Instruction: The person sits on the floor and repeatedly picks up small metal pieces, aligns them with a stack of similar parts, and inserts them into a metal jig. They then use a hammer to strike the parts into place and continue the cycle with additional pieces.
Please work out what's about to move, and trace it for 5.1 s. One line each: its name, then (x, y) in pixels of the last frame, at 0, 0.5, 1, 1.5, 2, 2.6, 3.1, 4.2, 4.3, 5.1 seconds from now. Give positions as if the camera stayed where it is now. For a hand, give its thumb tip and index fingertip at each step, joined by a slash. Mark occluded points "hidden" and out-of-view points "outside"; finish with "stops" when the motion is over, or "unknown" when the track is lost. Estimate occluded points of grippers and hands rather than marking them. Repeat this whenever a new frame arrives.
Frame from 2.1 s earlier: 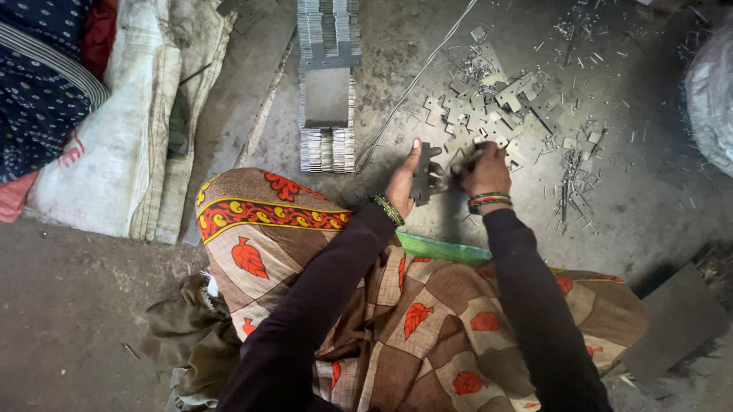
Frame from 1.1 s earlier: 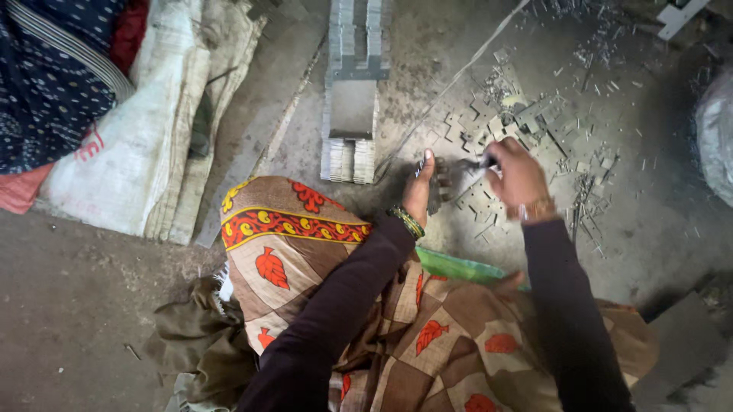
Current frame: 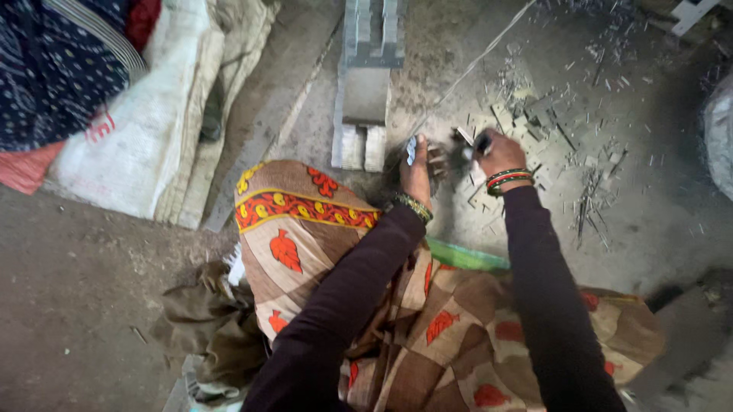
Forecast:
stack of notched metal plates: (421, 160) (435, 167) (436, 174) (457, 185) (449, 179) (450, 184) (449, 176) stops
left hand: (419, 137)/(433, 144) (424, 139)/(444, 149) (429, 143)/(445, 152) (449, 151)/(472, 164) (458, 162)/(464, 169) (451, 155)/(467, 166) (461, 164)/(465, 168) (454, 156)/(464, 163) stops
right hand: (470, 155)/(479, 141) (477, 187)/(473, 168) (480, 190)/(484, 169) (498, 202)/(527, 205) (487, 202)/(494, 192) (505, 197)/(521, 184) (511, 193)/(510, 196) (508, 204)/(534, 173) (515, 198)/(530, 180) (510, 182)/(521, 174)

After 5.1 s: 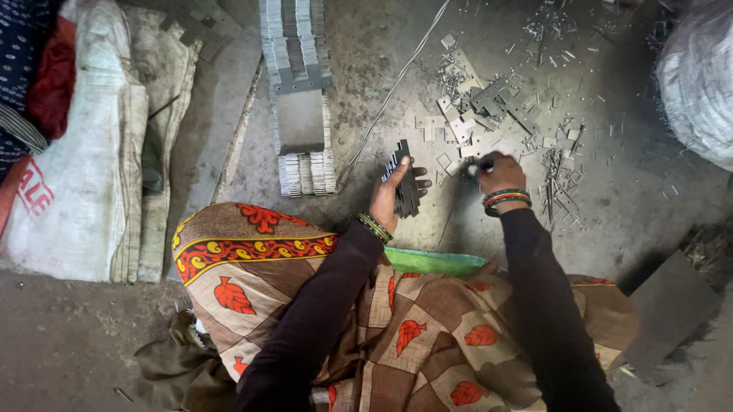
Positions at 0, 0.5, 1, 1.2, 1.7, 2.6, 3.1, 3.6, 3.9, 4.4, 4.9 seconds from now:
left hand: (405, 160)/(415, 164) (397, 157)/(411, 161) (407, 156)/(425, 165) (407, 157)/(423, 161) (416, 173)/(425, 166) (412, 160)/(432, 171) (419, 167)/(433, 165) (414, 168)/(421, 163) (410, 162)/(416, 158) (411, 165)/(416, 158) (407, 164)/(409, 157)
right hand: (478, 171)/(488, 161) (460, 171)/(466, 155) (506, 134)/(498, 112) (484, 150)/(487, 140) (499, 148)/(507, 127) (484, 155)/(484, 147) (522, 134)/(527, 126) (454, 88)/(482, 60) (458, 119)/(470, 103) (457, 143)/(485, 129) (508, 170)/(514, 151)

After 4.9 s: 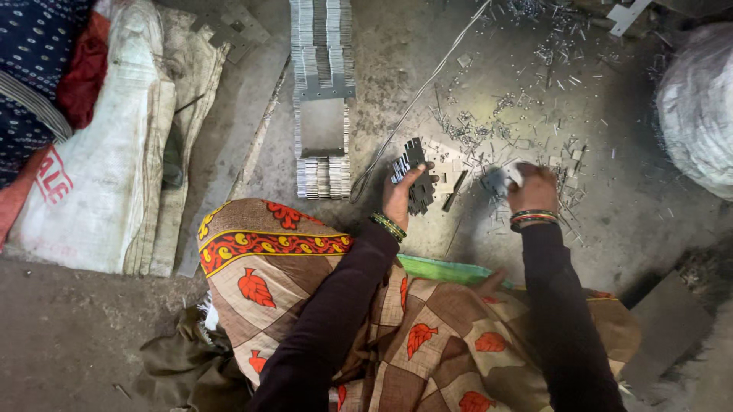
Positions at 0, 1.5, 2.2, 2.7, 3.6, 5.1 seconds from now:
stack of notched metal plates: (416, 176) (403, 173) (399, 174) (390, 179) (392, 175) (403, 183)
small metal scraps: (568, 177) (568, 177) (568, 177) (568, 177) (576, 145) (600, 172)
left hand: (421, 170)/(422, 164) (401, 160)/(397, 152) (391, 159)/(399, 150) (378, 166)/(393, 158) (377, 159)/(400, 155) (411, 163)/(415, 159)
right hand: (514, 183)/(520, 165) (461, 165)/(462, 147) (503, 166)/(506, 153) (521, 190)/(531, 184) (544, 150)/(554, 147) (538, 164)/(538, 163)

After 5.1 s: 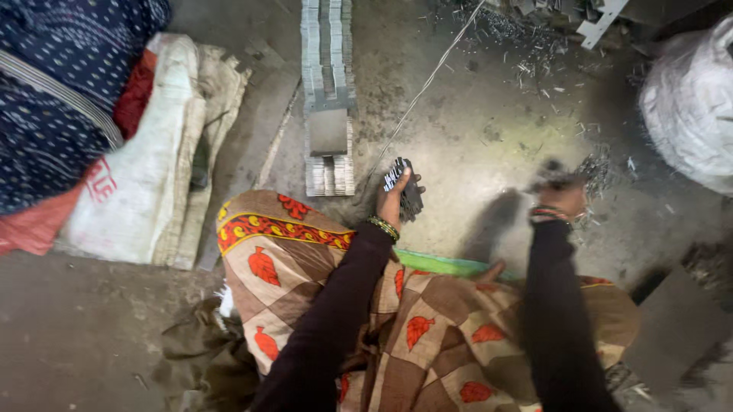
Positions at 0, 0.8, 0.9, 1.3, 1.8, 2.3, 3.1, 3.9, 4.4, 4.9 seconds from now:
stack of notched metal plates: (404, 189) (427, 189) (430, 193) (438, 195) (433, 196) (429, 184) (326, 93) hidden hidden hidden
long twisted wire rod: (417, 97) (417, 97) (417, 97) (417, 97) (417, 97) (417, 97) (417, 97) (417, 97) (502, 44) (551, 105)
left hand: (410, 169)/(414, 168) (425, 213)/(408, 166) (421, 211)/(416, 173) (425, 214)/(427, 174) (425, 208)/(426, 176) (422, 209)/(414, 172) (324, 120)/(287, 54) (337, 125)/(305, 53) (342, 122)/(310, 52) (379, 158)/(376, 128)
right hand: (530, 173)/(531, 173) (437, 213)/(441, 179) (439, 215)/(449, 179) (433, 225)/(461, 192) (424, 219)/(456, 186) (434, 206)/(445, 171) (343, 118)/(351, 63) (379, 118)/(406, 98) (467, 180)/(467, 162) (535, 197)/(533, 180)

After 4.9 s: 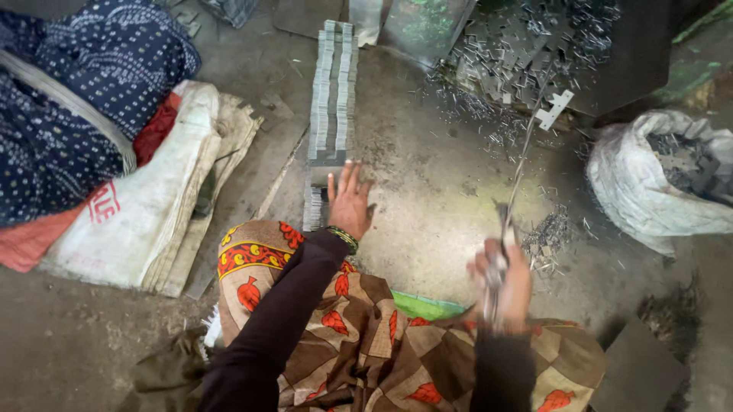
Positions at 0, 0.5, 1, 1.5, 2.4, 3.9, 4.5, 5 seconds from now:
long twisted wire rod: (521, 166) (527, 166) (500, 200) (499, 84) (496, 197) (542, 130) (505, 159) (496, 219)
heap of loose notched metal plates: (515, 55) (515, 55) (500, 79) (511, 80) (479, 92) (459, 132) (459, 132) (501, 152)
left hand: (373, 208)/(372, 182) (375, 204)/(378, 182) (380, 206)/(384, 188) (377, 194)/(382, 180) (380, 198)/(387, 184) (382, 198)/(387, 185) (383, 197)/(388, 185) (408, 240)/(416, 230)
right hand: (512, 244)/(509, 230) (515, 246)/(520, 222) (482, 358)/(488, 330) (503, 128)/(502, 116) (480, 323)/(475, 301) (524, 215)/(530, 193) (503, 262)/(506, 237) (480, 336)/(489, 305)

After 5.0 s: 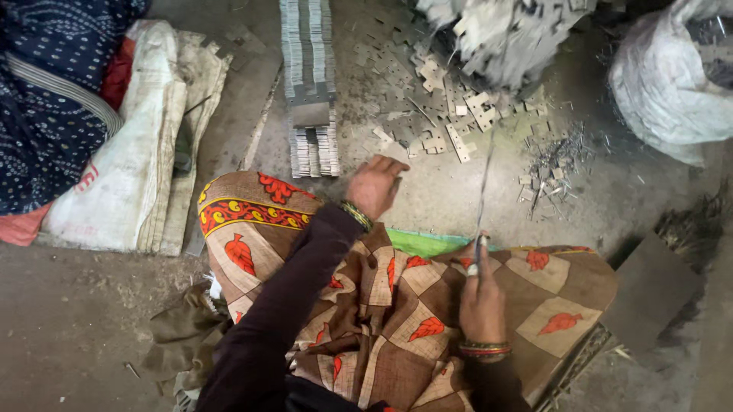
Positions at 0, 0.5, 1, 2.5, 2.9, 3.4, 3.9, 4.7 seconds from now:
long twisted wire rod: (490, 149) (564, 89) (563, 66) (501, 143) (473, 118) (443, 91) (418, 68) (418, 68)
heap of loose notched metal plates: (487, 63) (470, 95) stops
left hand: (397, 182)/(405, 170) (430, 272)/(448, 239) (411, 303)/(428, 288) (378, 161)/(380, 143) (385, 163)/(388, 146) (386, 165)/(390, 146) (398, 179)/(404, 166) (399, 184)/(405, 173)
right hand: (476, 276)/(485, 243) (531, 208)/(544, 174) (542, 174)/(549, 148) (465, 270)/(469, 249) (468, 194)/(458, 190) (441, 120)/(453, 103) (485, 208)/(502, 201) (529, 150)/(531, 144)

